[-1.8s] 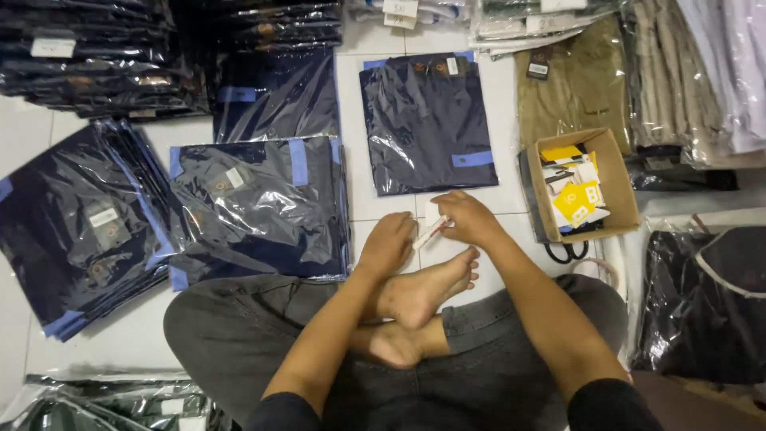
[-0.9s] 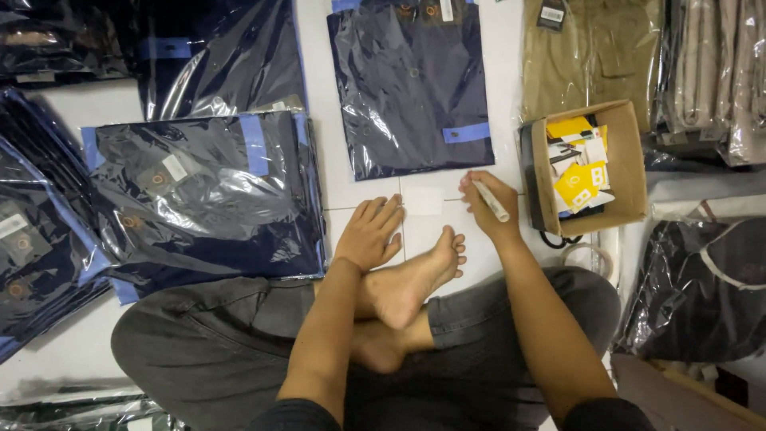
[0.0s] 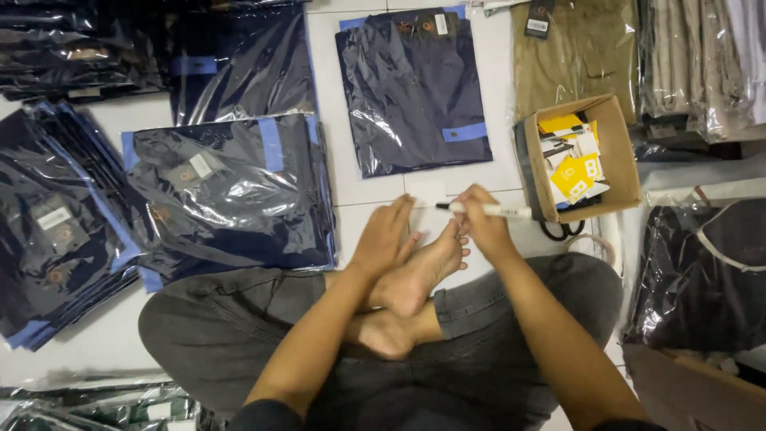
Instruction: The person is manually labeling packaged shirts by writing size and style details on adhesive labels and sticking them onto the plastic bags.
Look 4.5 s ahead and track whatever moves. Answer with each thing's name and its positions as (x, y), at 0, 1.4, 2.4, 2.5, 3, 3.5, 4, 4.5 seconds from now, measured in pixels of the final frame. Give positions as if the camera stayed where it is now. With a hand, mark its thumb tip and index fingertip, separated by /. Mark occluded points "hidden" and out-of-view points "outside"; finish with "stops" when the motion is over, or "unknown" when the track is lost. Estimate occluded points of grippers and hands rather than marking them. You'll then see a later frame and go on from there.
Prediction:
white marker with black cap: (483, 210) (435, 240) (465, 233) (493, 213) (504, 217) (458, 194) (458, 202) (461, 203)
navy shirt in clear plastic bag: (413, 92) (413, 92) (413, 92) (413, 92) (412, 84) (413, 73) stops
left hand: (418, 233)/(413, 200) (448, 221)/(467, 237) (467, 251)/(484, 217) (427, 210)/(435, 185) (405, 162)/(414, 157) (408, 228)/(417, 199) (406, 220)/(406, 183) (407, 223)/(414, 189)
right hand: (466, 198)/(458, 205) (427, 259)/(441, 259) (447, 238)/(452, 232) (457, 221)/(442, 196) (468, 189)/(472, 189) (439, 194)/(451, 168) (432, 187)/(452, 170) (433, 196)/(453, 174)

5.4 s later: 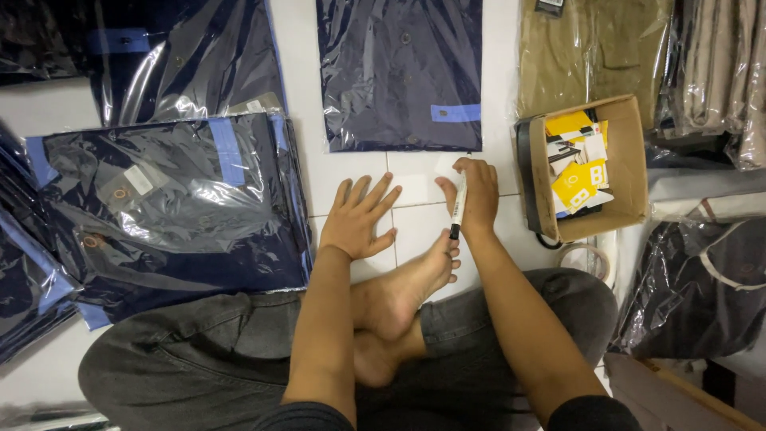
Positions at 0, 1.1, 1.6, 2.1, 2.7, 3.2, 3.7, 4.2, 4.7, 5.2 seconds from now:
white marker with black cap: (460, 200) (496, 203) (437, 213) (467, 184) (448, 181) (466, 180) (432, 206) (434, 206) (460, 169) (448, 169)
small white paper label: (415, 188) (462, 172) (414, 182) (412, 187) (408, 179) (410, 167) (414, 182) stops
right hand: (437, 180)/(455, 166) (472, 176)/(479, 171) (414, 192)/(421, 185) (446, 166)/(439, 150) (411, 185)/(411, 175) (438, 153)/(429, 153) (421, 187)/(419, 182) (428, 185)/(424, 184) (425, 167)/(416, 168) (411, 180)/(413, 174)

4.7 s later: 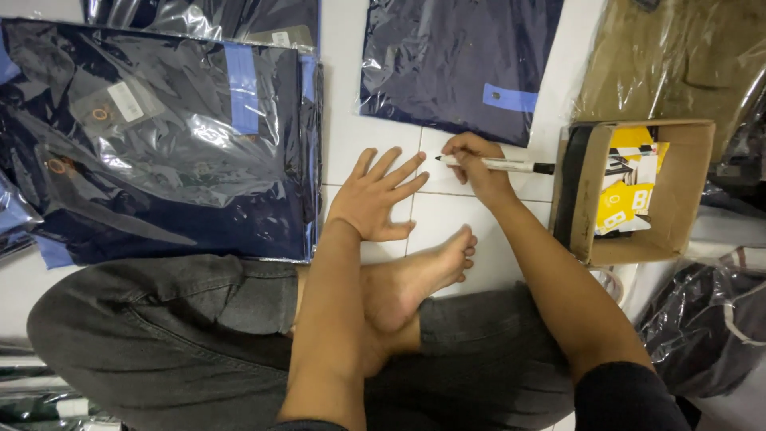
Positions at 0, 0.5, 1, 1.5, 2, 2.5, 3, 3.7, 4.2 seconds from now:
right hand: (458, 154)/(447, 153) (441, 166)/(444, 160) (438, 164)/(449, 167) (435, 167)/(450, 172) (437, 162)/(449, 169) (440, 163)/(453, 170) stops

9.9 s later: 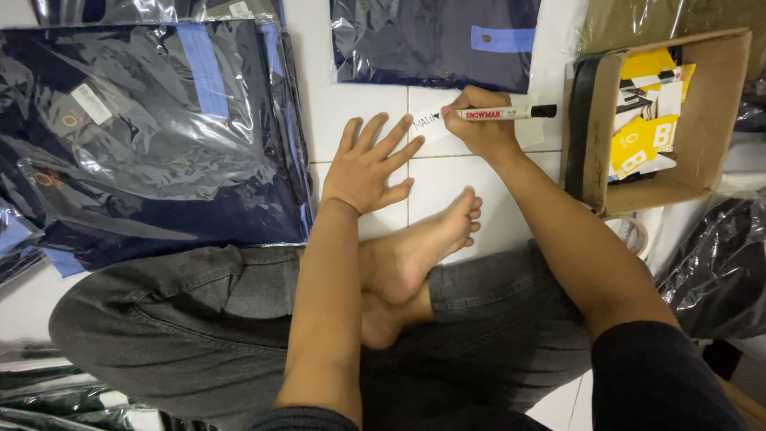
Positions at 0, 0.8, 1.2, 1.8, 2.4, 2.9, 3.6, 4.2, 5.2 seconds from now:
white marker with black cap: (496, 114) (503, 112) (502, 110) (502, 115) (499, 111) (511, 111) (500, 118) (505, 110) (500, 113)
right hand: (445, 114)/(458, 119) (452, 114)/(463, 118) (451, 111)/(464, 118) (450, 113)/(466, 121) (447, 110)/(459, 115) (460, 109)/(467, 115) (454, 114)/(455, 106) stops

